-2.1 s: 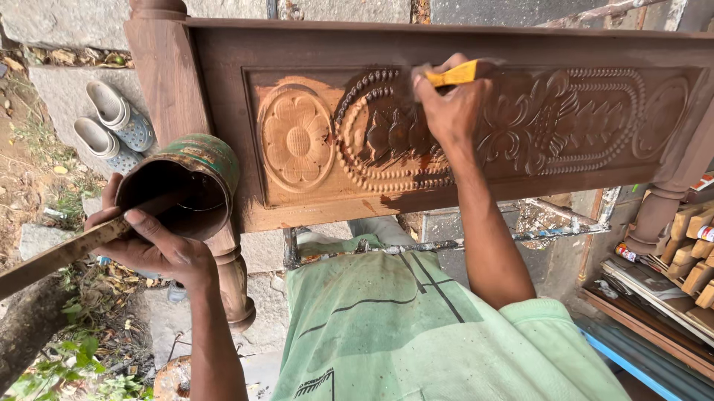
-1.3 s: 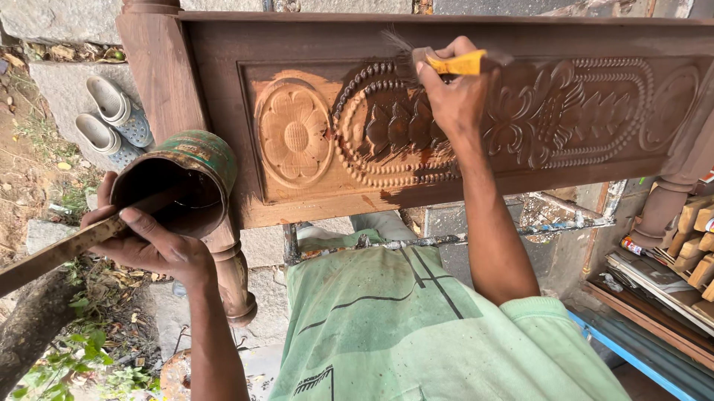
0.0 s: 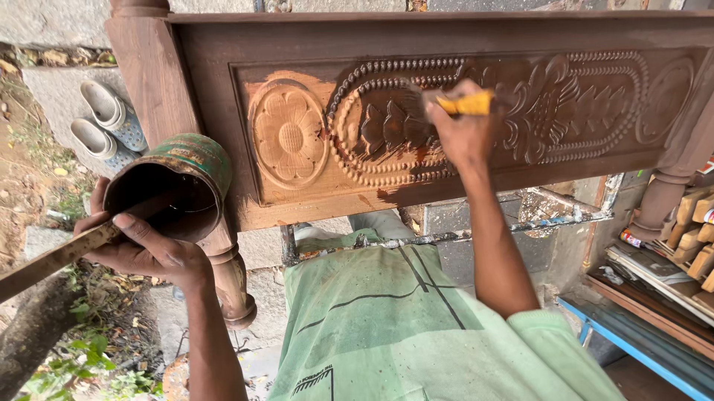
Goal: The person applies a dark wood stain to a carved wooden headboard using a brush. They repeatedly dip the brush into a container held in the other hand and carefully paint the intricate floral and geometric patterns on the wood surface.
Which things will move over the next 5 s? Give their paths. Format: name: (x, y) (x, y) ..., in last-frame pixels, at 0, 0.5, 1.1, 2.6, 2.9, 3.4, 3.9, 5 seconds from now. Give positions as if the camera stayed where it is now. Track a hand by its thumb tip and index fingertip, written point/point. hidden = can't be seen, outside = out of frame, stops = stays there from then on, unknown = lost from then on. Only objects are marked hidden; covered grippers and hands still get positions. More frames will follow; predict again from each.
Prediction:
yellow-handled paintbrush: (455, 105) (450, 118) (459, 99) (428, 145) (512, 100) (374, 111) (497, 89) (471, 108)
left hand: (121, 215)/(95, 212) (119, 213)/(91, 212) (120, 213)/(92, 210) (126, 210)/(91, 209) (125, 208)/(102, 206) (124, 211)/(88, 209) (130, 209)/(110, 210) (130, 207)/(109, 209)
right hand: (434, 102)/(446, 102) (438, 106)/(451, 113) (444, 93)/(457, 97) (415, 130)/(417, 125) (497, 90)/(505, 81) (361, 95)/(362, 89) (489, 81)/(494, 75) (446, 100)/(456, 91)

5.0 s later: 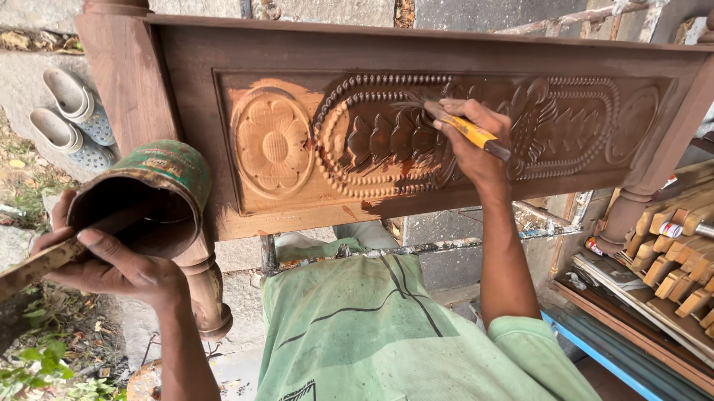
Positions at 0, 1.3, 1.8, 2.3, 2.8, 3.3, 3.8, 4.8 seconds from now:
yellow-handled paintbrush: (460, 126) (479, 103) (479, 116) (437, 126) (427, 105) (438, 91) (434, 96) (425, 103)
left hand: (87, 225)/(62, 226) (91, 228)/(43, 228) (89, 228)/(48, 226) (91, 228)/(65, 228) (86, 231)/(61, 229) (85, 232)/(59, 233) stops
right hand: (435, 115)/(446, 107) (452, 105)/(459, 98) (455, 112)/(464, 103) (408, 115)/(417, 105) (401, 104)/(412, 97) (415, 89)/(427, 89) (406, 83)/(412, 78) (389, 93)/(396, 88)

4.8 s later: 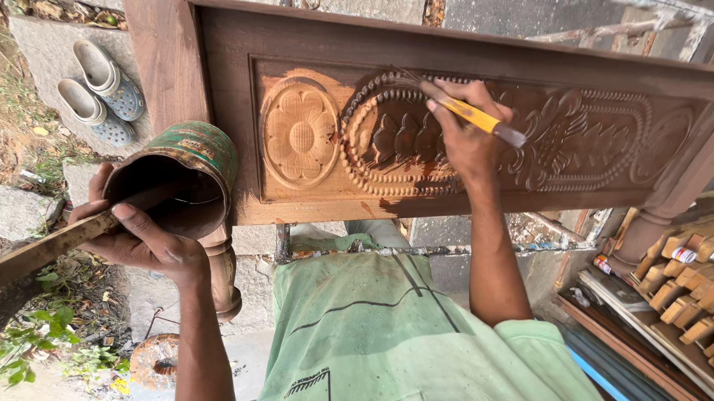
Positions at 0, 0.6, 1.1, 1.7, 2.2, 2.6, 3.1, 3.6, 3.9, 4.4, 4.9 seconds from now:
yellow-handled paintbrush: (460, 109) (392, 158) (408, 163) (393, 105) (377, 69) (464, 131) (412, 169) (404, 127) (370, 138) (394, 180) (381, 177)
green stain can with wooden stick handle: (171, 183) (158, 197) (150, 203) (149, 204) (141, 207) (146, 209) (147, 209) (142, 212) (139, 211) (144, 210) (144, 208)
left hand: (119, 207)/(96, 204) (105, 221)/(69, 214) (99, 224)/(78, 218) (99, 224)/(78, 217) (93, 226)/(74, 221) (94, 225)/(74, 218) (93, 226)/(72, 219) (92, 228)/(69, 219) (89, 229)/(66, 220) (95, 229)/(73, 220) (95, 227)/(76, 216)
right hand: (424, 96)/(432, 91) (373, 157)/(371, 145) (379, 151)/(381, 142) (366, 111)/(365, 109) (358, 98)/(366, 82) (426, 116)/(446, 120) (383, 161)/(400, 164) (371, 126)/(387, 127) (349, 137)/(362, 138) (366, 174)/(378, 180) (356, 167)/(372, 176)

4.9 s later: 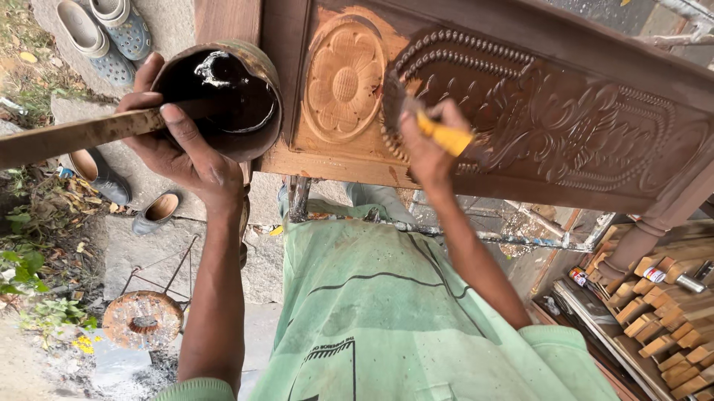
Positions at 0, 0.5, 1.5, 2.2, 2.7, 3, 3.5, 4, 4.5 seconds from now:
yellow-handled paintbrush: (435, 129) (456, 75) (455, 86) (431, 45) (466, 128) (496, 133) (486, 138) (465, 121) (464, 138)
green stain can with wooden stick handle: (216, 102) (219, 105) (218, 106) (221, 108) (225, 102) (230, 97) (234, 95) (247, 90) (232, 96)
left hand: (169, 109)/(150, 95) (171, 108)/(156, 95) (170, 110)/(154, 94) (171, 108)/(156, 96) (176, 108)/(158, 94) (180, 102)/(158, 86) (185, 99)/(165, 85) (204, 93)/(185, 88) (185, 100)/(164, 87)
right hand: (412, 116)/(425, 129) (429, 73)/(444, 76) (417, 101)/(424, 84) (425, 59)/(432, 37) (446, 106)/(449, 103) (476, 118)/(486, 120) (471, 121)/(482, 133) (445, 116)/(457, 125) (436, 134)/(454, 140)

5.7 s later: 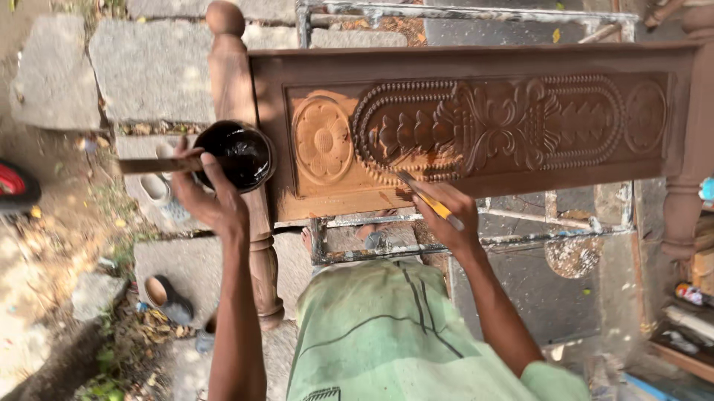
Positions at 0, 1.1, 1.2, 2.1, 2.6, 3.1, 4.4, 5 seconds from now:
yellow-handled paintbrush: (431, 200) (477, 227) (474, 221) (451, 132) (409, 154) (420, 169) (320, 140) (262, 150)
green stain can with wooden stick handle: (234, 157) (248, 144) (250, 148) (235, 145) (236, 144) (213, 151) (237, 167) (238, 171)
left hand: (206, 156)/(195, 145) (218, 140)/(209, 133) (225, 143)/(222, 143) (200, 166)/(194, 159) (195, 162)/(189, 151) (220, 171)/(219, 161) (226, 171)/(215, 158) (219, 165)/(203, 155)
right hand: (419, 198)/(418, 183) (462, 223)/(469, 210) (459, 211)/(467, 198) (447, 130)/(440, 119) (401, 134)/(393, 127) (408, 159)/(407, 144) (290, 147)/(287, 129) (246, 163)/(243, 150)

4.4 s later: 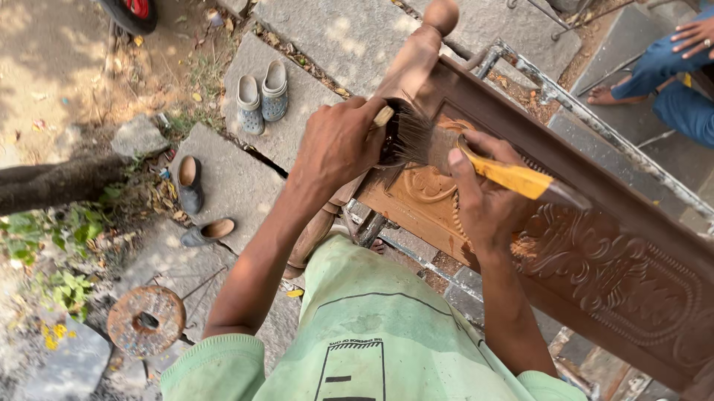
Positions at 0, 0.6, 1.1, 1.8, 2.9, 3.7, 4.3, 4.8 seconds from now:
yellow-handled paintbrush: (491, 168) (425, 135) (497, 168) (514, 265) (542, 235) (533, 269) (537, 263) (569, 271)
green stain can with wooden stick handle: (390, 131) (388, 135) (411, 122) (398, 110) (386, 115) (394, 116) (395, 115) (401, 115)
left hand: (380, 129)/(379, 111) (377, 119)/(371, 102) (383, 98)/(378, 88) (374, 97)/(372, 69) (364, 100)/(356, 70) (371, 99)/(359, 68) (370, 100)/(361, 72) (377, 100)/(374, 76)
right hand: (460, 154)/(468, 137) (402, 135)/(409, 122) (478, 166)/(492, 160) (512, 254)/(519, 256) (523, 233)/(532, 225) (529, 261)/(537, 256) (545, 257)/(552, 255) (552, 258)/(558, 255)

